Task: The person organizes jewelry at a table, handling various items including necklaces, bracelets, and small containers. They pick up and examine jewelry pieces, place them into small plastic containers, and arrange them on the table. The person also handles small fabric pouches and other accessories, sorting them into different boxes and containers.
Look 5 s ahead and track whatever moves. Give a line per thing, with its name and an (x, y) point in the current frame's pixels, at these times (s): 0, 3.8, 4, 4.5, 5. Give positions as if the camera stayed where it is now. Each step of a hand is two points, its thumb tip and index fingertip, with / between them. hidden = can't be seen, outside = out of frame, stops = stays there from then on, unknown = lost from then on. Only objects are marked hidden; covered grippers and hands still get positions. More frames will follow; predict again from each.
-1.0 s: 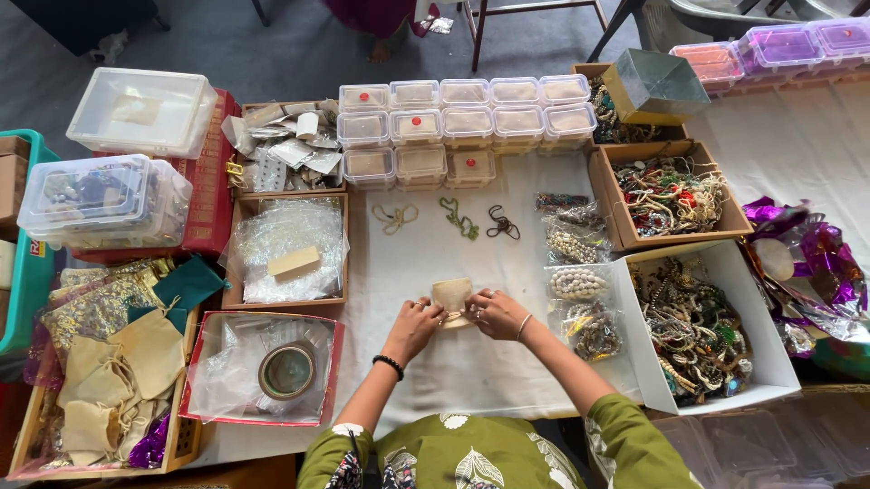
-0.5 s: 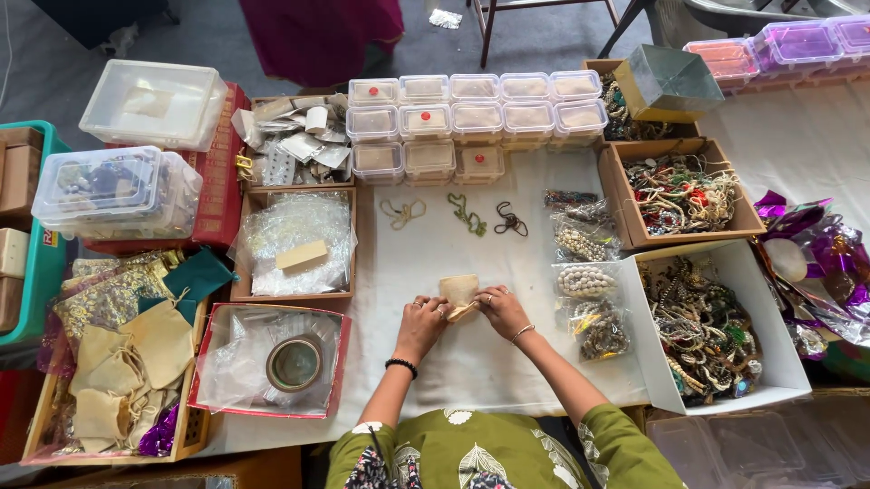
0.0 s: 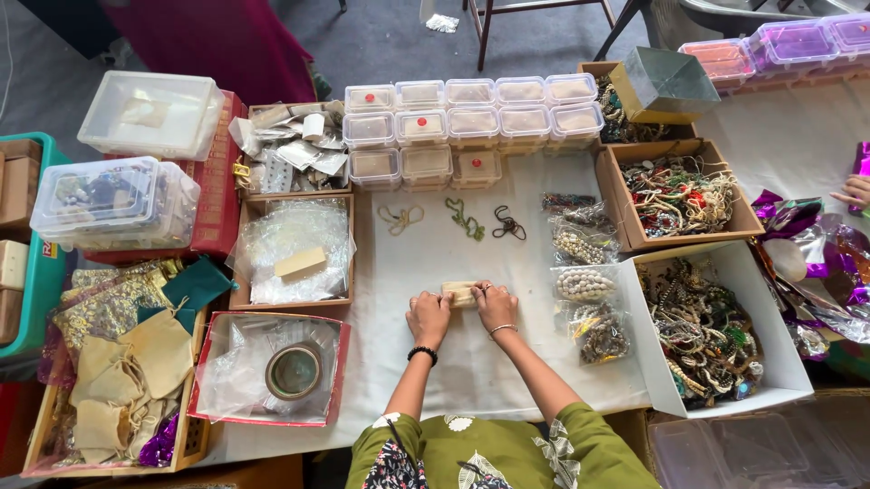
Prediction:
beige fabric pouch: (461, 293) (486, 285) (490, 296) (448, 318) (438, 317)
small clear plastic container with red sticker: hidden outside (254, 382) (438, 307) (436, 302)
left hand: (452, 295)/(445, 302) outside (319, 399)/(253, 377) (432, 342)/(439, 293) (428, 333)/(443, 304)
right hand: (472, 288)/(475, 289) (486, 288)/(480, 283) (495, 299)/(491, 300) (455, 303)/(464, 277) (454, 299)/(465, 274)

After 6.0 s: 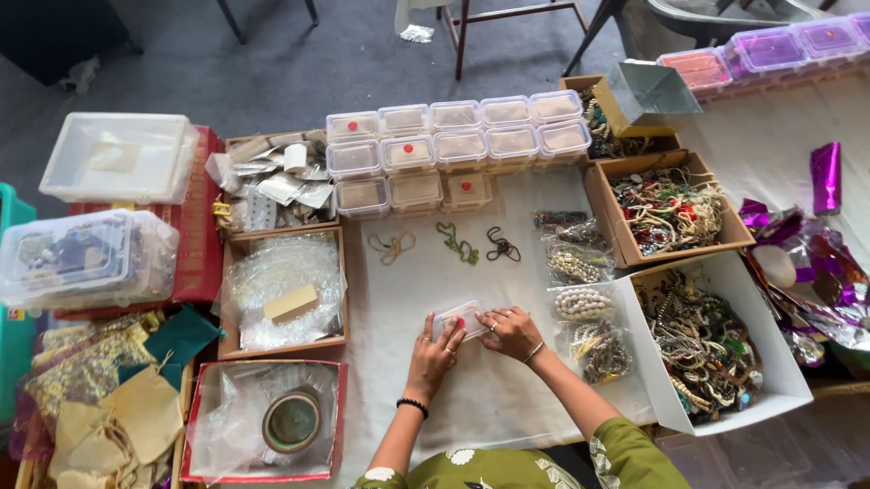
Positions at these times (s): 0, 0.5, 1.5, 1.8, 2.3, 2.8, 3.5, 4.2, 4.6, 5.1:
small clear plastic container with red sticker: (459, 323) (479, 189) stops
green bead necklace: (458, 243) (460, 247) (465, 256) (494, 300) (498, 331) (490, 320) (455, 336) (499, 330) (501, 328) (493, 327)
small clear plastic bag: hidden hidden hidden hidden hidden (233, 363) (420, 340) (468, 327) (472, 332) (466, 336)
left hand: (450, 351)/(464, 329) (439, 346)/(437, 325) (439, 343)/(438, 323) (456, 340)/(455, 330) (277, 382)/(270, 375) (260, 358)/(263, 354) (418, 349)/(417, 333) (476, 345)/(465, 342) (463, 340)/(460, 337) (473, 343)/(456, 333)
right hand: (484, 334)/(478, 313) (492, 212)/(498, 201) (498, 261)/(487, 264) (517, 288)/(504, 288) (548, 315)/(525, 308) (527, 307)/(504, 284) (449, 347)/(451, 303) (473, 340)/(486, 311) (475, 342)/(489, 310) (472, 340)/(486, 302)

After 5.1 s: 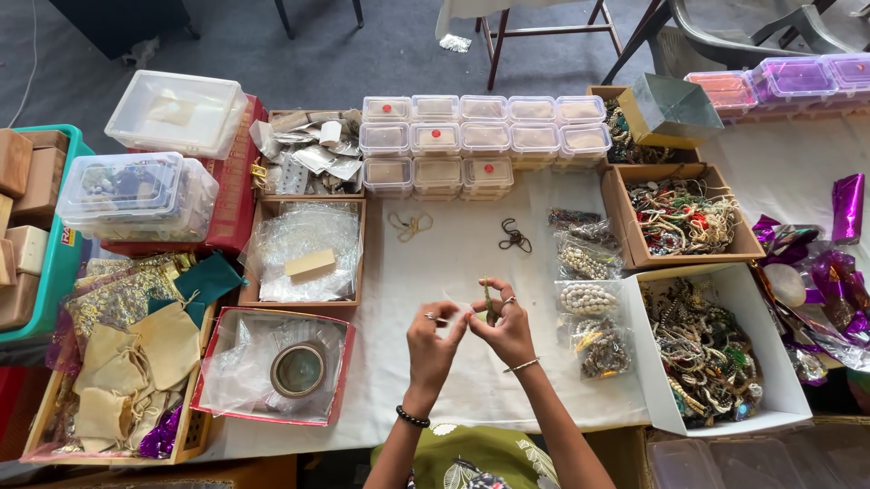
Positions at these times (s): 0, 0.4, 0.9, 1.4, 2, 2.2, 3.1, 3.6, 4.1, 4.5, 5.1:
green bead necklace: (489, 307) (496, 304) (498, 306) (495, 305) (509, 296) (506, 305) (488, 299) (474, 303) (464, 307) stops
small clear plastic bag: (462, 311) (461, 315) (469, 317) (469, 322) (479, 329) (479, 331) (472, 329) (468, 322) (463, 317) stops
left hand: (468, 315)/(453, 305) (453, 318)/(450, 315) (483, 344)/(476, 304) (482, 348)/(473, 313) (492, 350)/(478, 312) (489, 350)/(475, 314) (488, 346)/(467, 308) (487, 338)/(463, 299) (483, 334)/(458, 295) (483, 330)/(456, 293) (481, 326)/(457, 294)
right hand: (467, 316)/(485, 282) (471, 319)/(488, 284) (472, 325)/(489, 285) (478, 329)/(487, 285) (506, 312)/(505, 275) (506, 310)/(506, 272) (483, 315)/(489, 275) (482, 313)/(478, 289) (478, 312)/(473, 295) (480, 310)/(471, 300) (473, 315)/(474, 310)

